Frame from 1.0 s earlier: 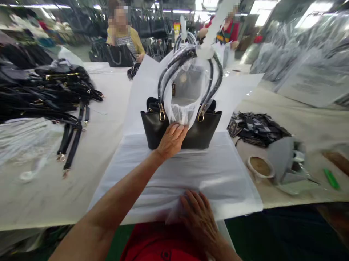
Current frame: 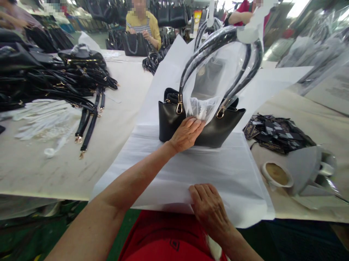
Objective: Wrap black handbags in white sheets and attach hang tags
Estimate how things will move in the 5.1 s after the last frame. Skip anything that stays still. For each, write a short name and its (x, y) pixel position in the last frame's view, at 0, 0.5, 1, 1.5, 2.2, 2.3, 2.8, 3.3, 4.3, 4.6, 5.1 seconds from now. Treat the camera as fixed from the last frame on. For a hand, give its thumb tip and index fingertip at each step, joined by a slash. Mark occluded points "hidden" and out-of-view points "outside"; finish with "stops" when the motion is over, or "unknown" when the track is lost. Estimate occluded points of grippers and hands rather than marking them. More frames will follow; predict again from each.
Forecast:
white wrapping sheet: (188, 168) (188, 168) (189, 171) (190, 172) (194, 165) (194, 158) (197, 128) (196, 128) (191, 130) stops
left hand: (198, 131)/(205, 123) (198, 131)/(205, 123) (199, 131)/(205, 123) (198, 131)/(205, 123) (201, 119)/(206, 123) (206, 109)/(208, 114) (203, 131)/(208, 116) (205, 123)/(208, 111) (199, 121)/(195, 126) (187, 122)/(195, 117) (183, 121)/(194, 118)
right hand: (198, 195)/(189, 191) (198, 210)/(191, 216) (185, 208)/(191, 214) (199, 194)/(191, 193) (220, 136)/(211, 138) (217, 119)/(208, 120) (213, 96)/(211, 101) (215, 98)/(208, 99) (208, 118)/(203, 117) (207, 119)/(201, 121) (199, 124)/(195, 127)

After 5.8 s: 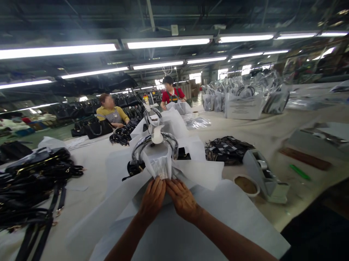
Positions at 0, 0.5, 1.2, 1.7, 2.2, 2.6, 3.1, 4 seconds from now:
right hand: (174, 196)/(163, 186) (270, 175)/(268, 174) (295, 199)/(292, 201) (289, 207)/(292, 208) (167, 186)/(170, 190) (164, 179)/(170, 187) (162, 175)/(171, 187) (168, 181)/(176, 187)

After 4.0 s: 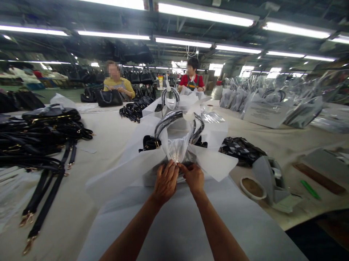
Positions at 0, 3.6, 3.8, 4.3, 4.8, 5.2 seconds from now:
black hang tag: hidden (257, 190) (218, 216) (194, 234) (195, 236) (191, 227)
left hand: (174, 176)/(179, 167) (182, 197)/(183, 197) (185, 201)/(193, 204) (177, 195)/(183, 194) (173, 192)/(176, 190) (170, 187)/(171, 189)
right hand: (179, 163)/(185, 171) (251, 190)/(242, 173) (218, 222)/(208, 193) (190, 236)/(186, 211) (192, 241)/(185, 215) (194, 224)/(188, 205)

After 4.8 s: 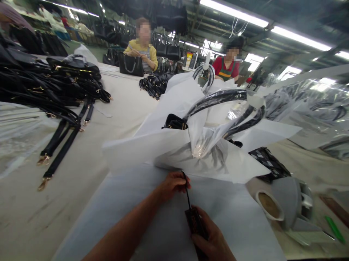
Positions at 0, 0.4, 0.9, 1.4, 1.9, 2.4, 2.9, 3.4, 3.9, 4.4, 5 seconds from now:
black hang tag: (198, 232) (199, 224) (194, 219) (209, 230) (206, 202) (193, 172) (191, 169) (193, 166) (194, 168) (185, 169) (191, 165)
left hand: (186, 182)/(188, 181) (184, 177)/(183, 178) (182, 176)/(181, 176) (190, 173)/(192, 170) (182, 152)/(184, 144) (176, 124)/(184, 126) (181, 127)/(188, 128) (177, 126)/(178, 130) (177, 133)/(178, 138) (177, 134)/(176, 135) (179, 136)/(180, 139)
right hand: (195, 236)/(191, 207) (200, 220)/(197, 199) (185, 188)/(183, 190) (206, 187)/(202, 189) (206, 158)/(200, 161) (194, 131)/(190, 133) (190, 128)/(186, 130) (189, 136)/(186, 136) (186, 140)/(184, 140) (185, 145)/(186, 144) (184, 146)/(183, 145)

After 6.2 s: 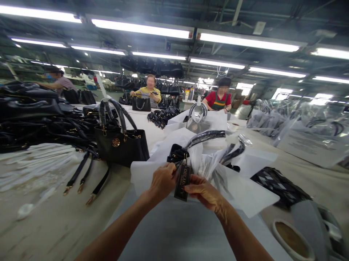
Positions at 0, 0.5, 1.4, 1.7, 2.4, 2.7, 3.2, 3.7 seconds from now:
black handbag: (200, 165) (200, 165) (200, 165) (200, 165) (200, 165) (200, 165) (200, 165) (212, 151)
white wrapping sheet: (203, 176) (203, 176) (203, 176) (203, 176) (203, 176) (203, 176) (203, 176) (215, 160)
black hang tag: (183, 183) (183, 167) (183, 162) (183, 160) (165, 180) (156, 199) (183, 134) (183, 134)
left hand: (176, 172)/(174, 176) (178, 181)/(173, 179) (167, 163)/(170, 166) (166, 159)/(169, 162) (162, 188)/(164, 187) (153, 209)/(153, 210) (208, 140)/(208, 114) (216, 114)/(210, 115)
right hand: (185, 188)/(182, 180) (182, 173)/(184, 170) (180, 165)/(181, 165) (180, 165)/(181, 165) (185, 177)/(186, 170) (185, 188)/(183, 184) (190, 207)/(188, 203) (193, 181)/(192, 173)

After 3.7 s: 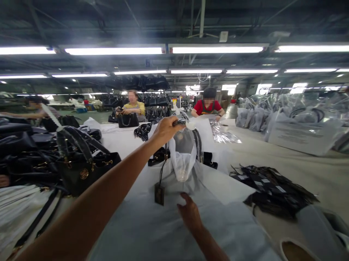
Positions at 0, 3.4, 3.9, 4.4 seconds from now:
black handbag: (183, 171) (179, 136) stops
white wrapping sheet: (184, 184) (179, 142) stops
left hand: (183, 125)/(177, 128) (177, 145)/(176, 147) (189, 196)/(186, 185) outside/(182, 249)

